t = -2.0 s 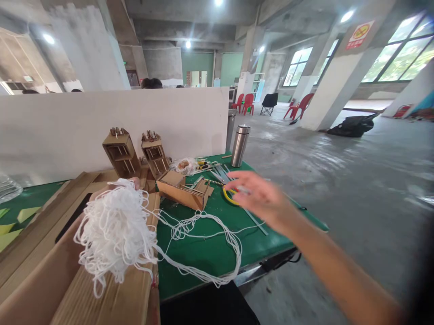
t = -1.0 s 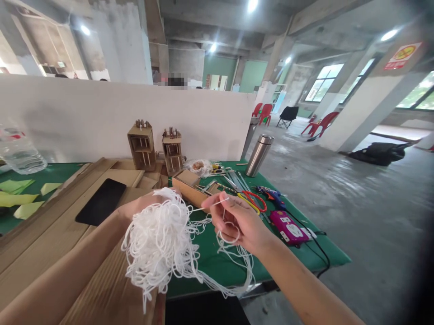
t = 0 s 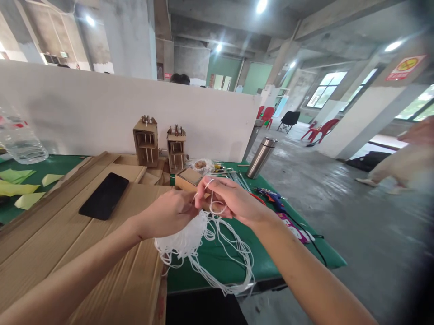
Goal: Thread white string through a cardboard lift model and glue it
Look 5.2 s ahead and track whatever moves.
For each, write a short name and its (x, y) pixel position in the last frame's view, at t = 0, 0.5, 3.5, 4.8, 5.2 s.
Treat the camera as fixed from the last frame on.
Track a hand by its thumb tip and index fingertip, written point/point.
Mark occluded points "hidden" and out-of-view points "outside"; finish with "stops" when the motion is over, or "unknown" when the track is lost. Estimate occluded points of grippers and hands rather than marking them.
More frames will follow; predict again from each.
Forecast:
tangled bundle of white string: (182, 237) (189, 232) (106, 206) (116, 214) (116, 214)
left hand: (199, 206)/(197, 213) (189, 211)/(193, 217) (101, 186)/(99, 181) (167, 208)/(169, 210) (181, 211)/(184, 206)
right hand: (201, 178)/(201, 199) (244, 155)/(245, 172) (216, 202)/(211, 204) (181, 184)/(184, 190) (188, 177)/(192, 184)

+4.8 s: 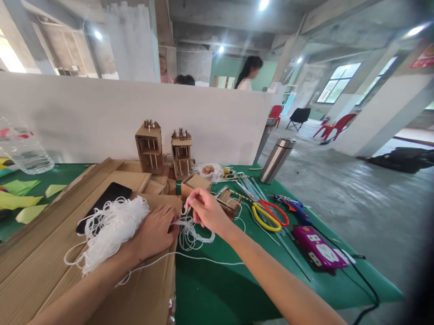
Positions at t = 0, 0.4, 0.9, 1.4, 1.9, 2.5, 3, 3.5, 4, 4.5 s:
long strand of white string: (207, 260) (207, 260) (207, 260) (207, 260) (207, 260) (207, 260) (207, 260) (207, 260) (264, 246) (264, 250)
left hand: (172, 223)/(175, 225) (189, 227)/(191, 220) (178, 217)/(175, 234) (181, 218)/(177, 235) (191, 229)/(191, 240) (199, 224)/(194, 234) (240, 232)/(227, 243) (233, 216)/(230, 235) (241, 232)/(221, 249) (239, 252)/(236, 265)
right hand: (187, 196)/(191, 202) (196, 189)/(200, 196) (216, 197)/(217, 197) (238, 217)/(237, 225) (211, 248)/(209, 234) (230, 218)/(226, 233) (236, 227)/(238, 242) (246, 237)/(244, 251) (270, 215)/(266, 211) (266, 212)/(267, 210)

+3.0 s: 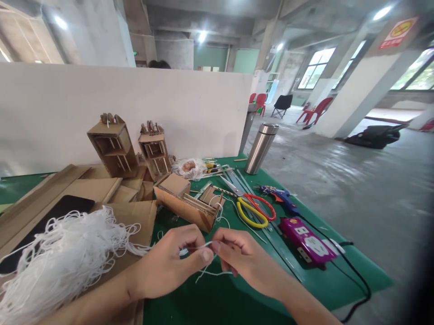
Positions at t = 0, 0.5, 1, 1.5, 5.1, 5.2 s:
red and yellow scissors: (249, 206) (249, 206) (249, 206) (246, 205) (292, 284) (295, 273)
long strand of white string: (222, 273) (222, 273) (240, 269) stops
left hand: (212, 250)/(198, 264) (199, 232)/(196, 258) (208, 255)/(184, 281) (208, 280)/(204, 299) (220, 300)/(214, 324) (218, 297)/(212, 321)
right hand: (207, 243)/(214, 258) (218, 257)/(221, 269) (254, 212)/(251, 207) (251, 208)/(252, 206) (325, 316)/outside (314, 300)/(309, 323)

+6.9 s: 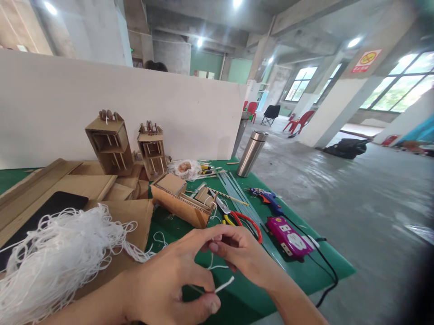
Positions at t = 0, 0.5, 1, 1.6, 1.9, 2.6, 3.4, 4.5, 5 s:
short scrap of white string: (212, 255) (221, 224) (227, 223) (213, 233) (209, 237) (205, 241) (205, 245) (205, 247) (208, 252)
left hand: (211, 303)/(209, 314) (201, 251)/(197, 267) (197, 244)/(199, 243) (202, 242)/(204, 254) (196, 239)/(200, 244) (200, 242)/(201, 243) (197, 238)/(204, 241) (201, 245)/(210, 240) (205, 255)/(216, 245)
right hand: (206, 249)/(202, 247) (222, 225)/(220, 228) (229, 218)/(226, 213) (207, 233)/(204, 230) (202, 234)/(203, 234) (197, 244)/(196, 244) (204, 239)/(195, 247) (203, 248)/(195, 265) (203, 255)/(204, 264)

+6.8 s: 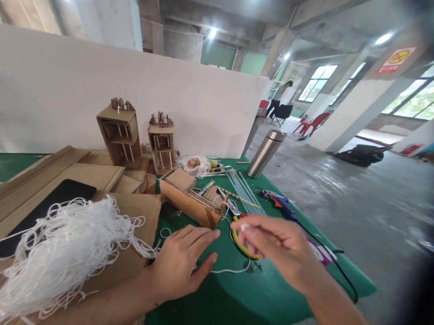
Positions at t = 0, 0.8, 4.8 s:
long strand of white string: (234, 271) hidden (284, 250)
left hand: (213, 254)/(222, 234) (212, 246)/(212, 249) (174, 292)/(154, 314)
right hand: (241, 225)/(227, 226) (197, 168)/(198, 165) unknown

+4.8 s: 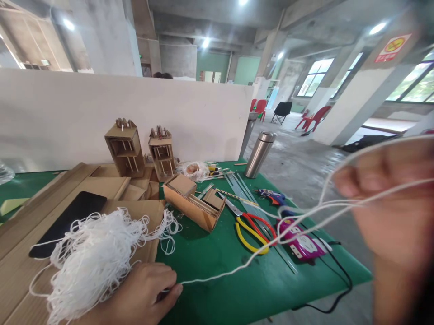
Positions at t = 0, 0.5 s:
long strand of white string: (275, 242) (282, 230)

